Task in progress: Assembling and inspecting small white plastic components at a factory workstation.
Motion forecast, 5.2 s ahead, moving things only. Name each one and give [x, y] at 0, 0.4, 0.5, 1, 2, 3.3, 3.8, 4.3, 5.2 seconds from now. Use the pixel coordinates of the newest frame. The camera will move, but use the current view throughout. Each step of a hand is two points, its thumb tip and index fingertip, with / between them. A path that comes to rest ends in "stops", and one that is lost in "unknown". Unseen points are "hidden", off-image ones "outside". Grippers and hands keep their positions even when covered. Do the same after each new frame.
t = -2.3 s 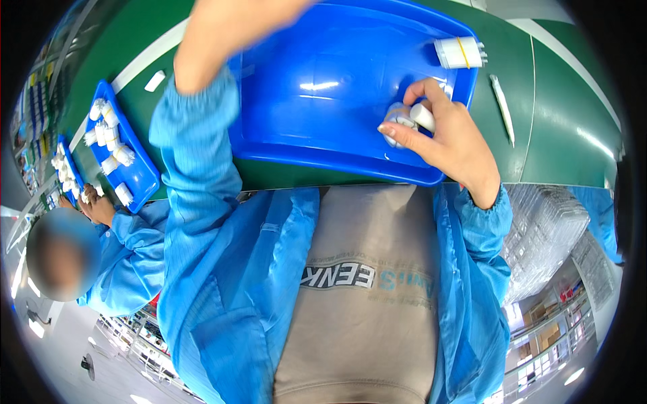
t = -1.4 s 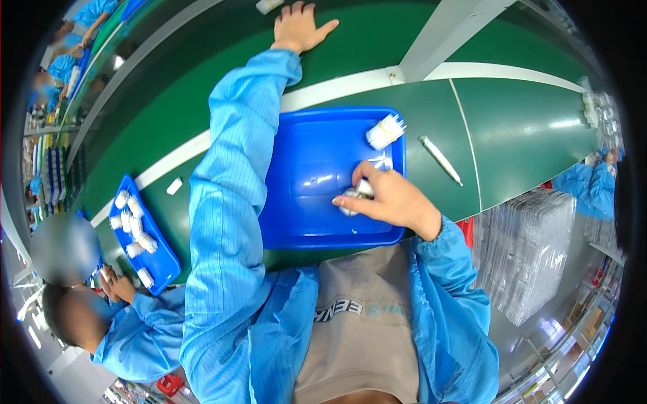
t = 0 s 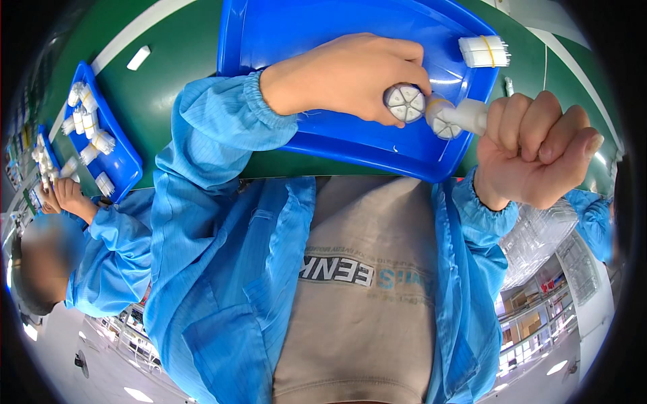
white plastic pressing tool: [475, 117] [444, 105] [430, 98] [427, 100] [457, 243] [528, 221] [477, 173] [470, 154] [434, 129]
banded bundle of white plastic parts: [444, 120] [444, 120] [444, 120] [444, 120] [444, 120] [444, 120] [421, 115] [411, 116] [411, 128]
banded bundle of white plastic parts: [404, 103] [422, 109] [418, 106] [418, 108] hidden hidden hidden hidden hidden
right hand: [592, 145]/[550, 156] [530, 142]/[497, 142] [492, 140]/[481, 141] [454, 111]/[450, 118] [529, 345]/[528, 326] [512, 191]/[518, 157] [544, 185]/[527, 163] [558, 228]/[526, 221] [516, 189]/[483, 191]

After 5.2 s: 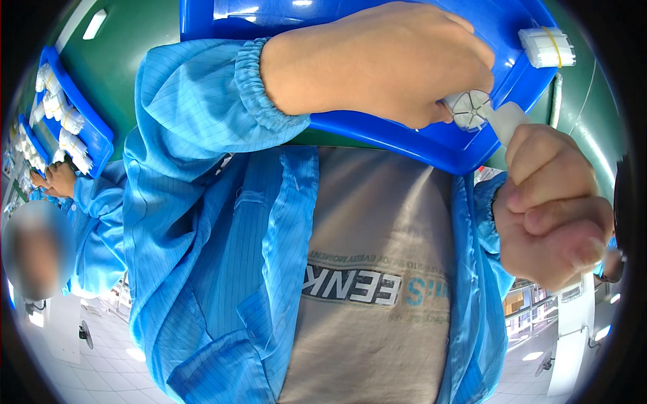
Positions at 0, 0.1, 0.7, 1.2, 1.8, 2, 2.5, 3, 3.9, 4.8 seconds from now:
white plastic pressing tool: [511, 125] [509, 122] [512, 118] [508, 118] [516, 126] [502, 112] [530, 141] [508, 116] stops
left hand: [451, 101]/[471, 86] [451, 104]/[471, 84] [444, 114]/[476, 93] [436, 105]/[478, 91] [440, 105]/[482, 96] [436, 101]/[477, 88] [446, 103]/[488, 94] [438, 108]/[479, 99] [440, 105]/[486, 87] [436, 117]/[481, 92]
right hand: [591, 265]/[550, 233] [595, 248]/[555, 228] [587, 235]/[568, 223] [581, 243]/[540, 213] [591, 253]/[543, 228] [583, 214]/[538, 206] [599, 277]/[574, 255] [581, 231]/[536, 205] [591, 233]/[548, 215] [587, 263]/[548, 209]

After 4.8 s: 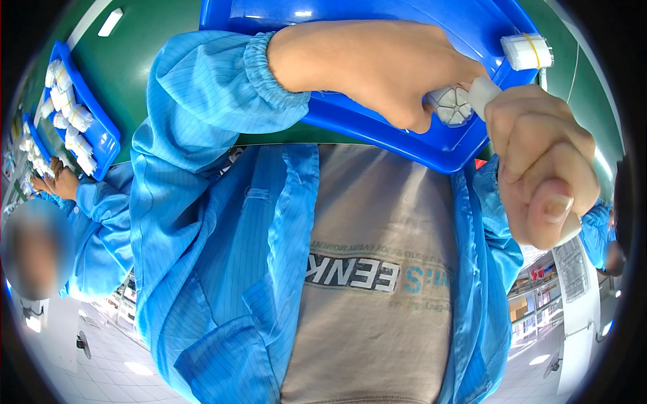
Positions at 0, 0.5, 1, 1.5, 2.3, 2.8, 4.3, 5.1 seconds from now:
white plastic pressing tool: [485, 98] [497, 100] [465, 167] [475, 209] [438, 218] [462, 141] [524, 107] [544, 150]
banded bundle of white plastic parts: [451, 104] [455, 99] [452, 93] [449, 96] [446, 20] outside [471, 101] [468, 89]
blue plastic tray: [366, 61] [366, 61] [366, 61] [397, 53] [403, 71] [389, 62] [404, 44] [404, 44]
left hand: [427, 115]/[467, 90] [440, 111]/[489, 93] [429, 98]/[488, 81] [430, 108]/[487, 85] [437, 45]/[478, 10] outside [448, 103]/[484, 89] [451, 103]/[487, 86]
right hand: [573, 201]/[533, 176] [575, 213]/[555, 192] [455, 146]/[462, 117] [456, 180]/[459, 162] [421, 199]/[425, 184] [438, 135]/[451, 139] [587, 194]/[540, 189] [606, 259]/[568, 243]

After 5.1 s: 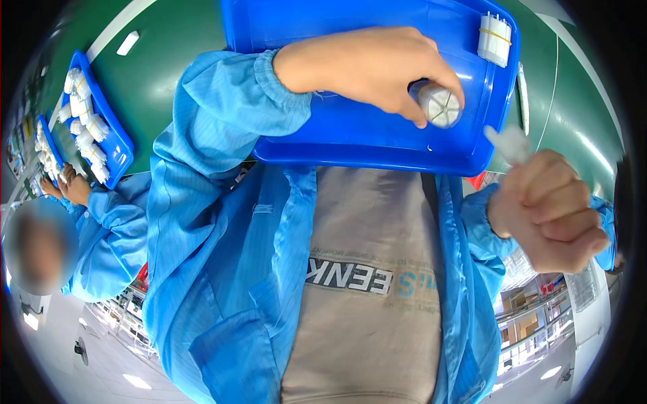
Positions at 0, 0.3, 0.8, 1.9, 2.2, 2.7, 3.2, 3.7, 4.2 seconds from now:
white plastic pressing tool: [514, 147] [507, 55] [481, 95] [473, 114] [466, 106] [458, 101] [542, 108] [487, 108] [492, 118]
banded bundle of white plastic parts: [494, 39] [488, 32] [453, 78] [470, 75] [470, 75] [470, 75] [470, 75] [460, 71] [335, 54]
banded bundle of white plastic parts: hidden hidden outside [426, 113] [426, 113] [426, 110] hidden hidden hidden
right hand: [595, 240]/[549, 233] [487, 33]/[505, 29] [453, 78]/[471, 55] [571, 198]/[541, 179] [529, 181]/[528, 163] [512, 150]/[494, 147] [505, 72]/[515, 55] [454, 89]/[470, 69] [466, 94]/[474, 88]

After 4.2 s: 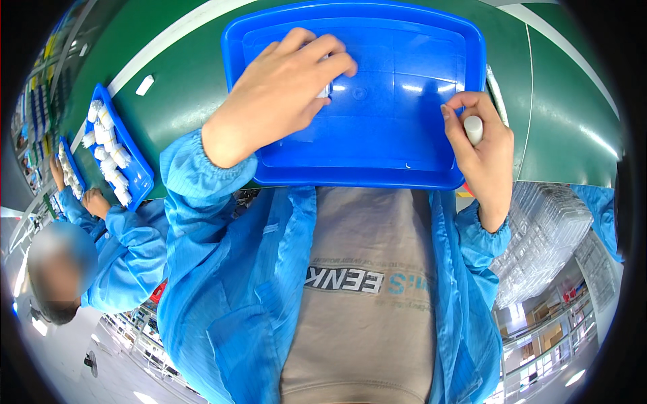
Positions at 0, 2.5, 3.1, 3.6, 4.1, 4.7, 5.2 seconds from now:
white plastic pressing tool: [472, 129] hidden [372, 240] [425, 248] [410, 242] [469, 112] [428, 77]
banded bundle of white plastic parts: [323, 91] [329, 65] [329, 65] [410, 79] [394, 78] [391, 89] [390, 92]

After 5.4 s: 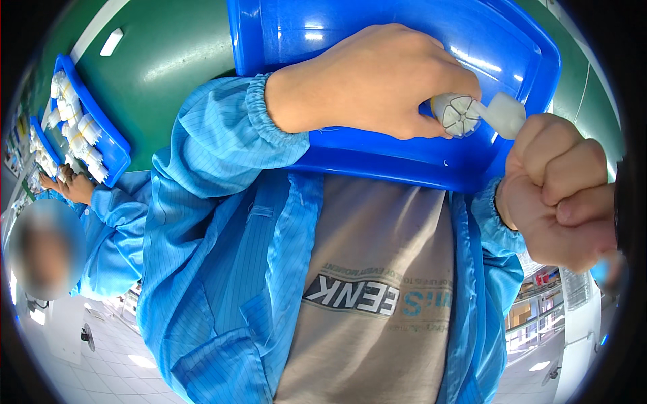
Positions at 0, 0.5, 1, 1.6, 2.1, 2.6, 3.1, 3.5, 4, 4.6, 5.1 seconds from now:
white plastic pressing tool: [505, 116] [500, 118] [502, 118] [529, 142] [501, 141] [508, 152] [508, 153] [493, 148] [507, 159] stops
banded bundle of white plastic parts: [457, 115] [456, 114] [459, 118] [459, 119] [453, 130] [465, 139] [466, 140] [449, 139] [466, 147] [461, 151] [460, 151]
left hand: [440, 123]/[468, 99] [441, 124]/[463, 98] [441, 123]/[466, 101] [451, 141]/[475, 104] [443, 154]/[463, 113] [456, 161]/[472, 121] [461, 157]/[473, 113] [435, 151]/[464, 126] [444, 156]/[473, 126] [439, 148]/[484, 128] [435, 158]/[474, 135]
right hand: [593, 265]/[564, 214] [575, 271]/[548, 216] [561, 223]/[535, 217] [607, 260]/[579, 244] [599, 246]/[556, 227] [560, 283]/[532, 237] [560, 270]/[531, 232] [593, 241]/[553, 227] [547, 269]/[522, 228] [595, 256]/[550, 234] [530, 270]/[515, 223]

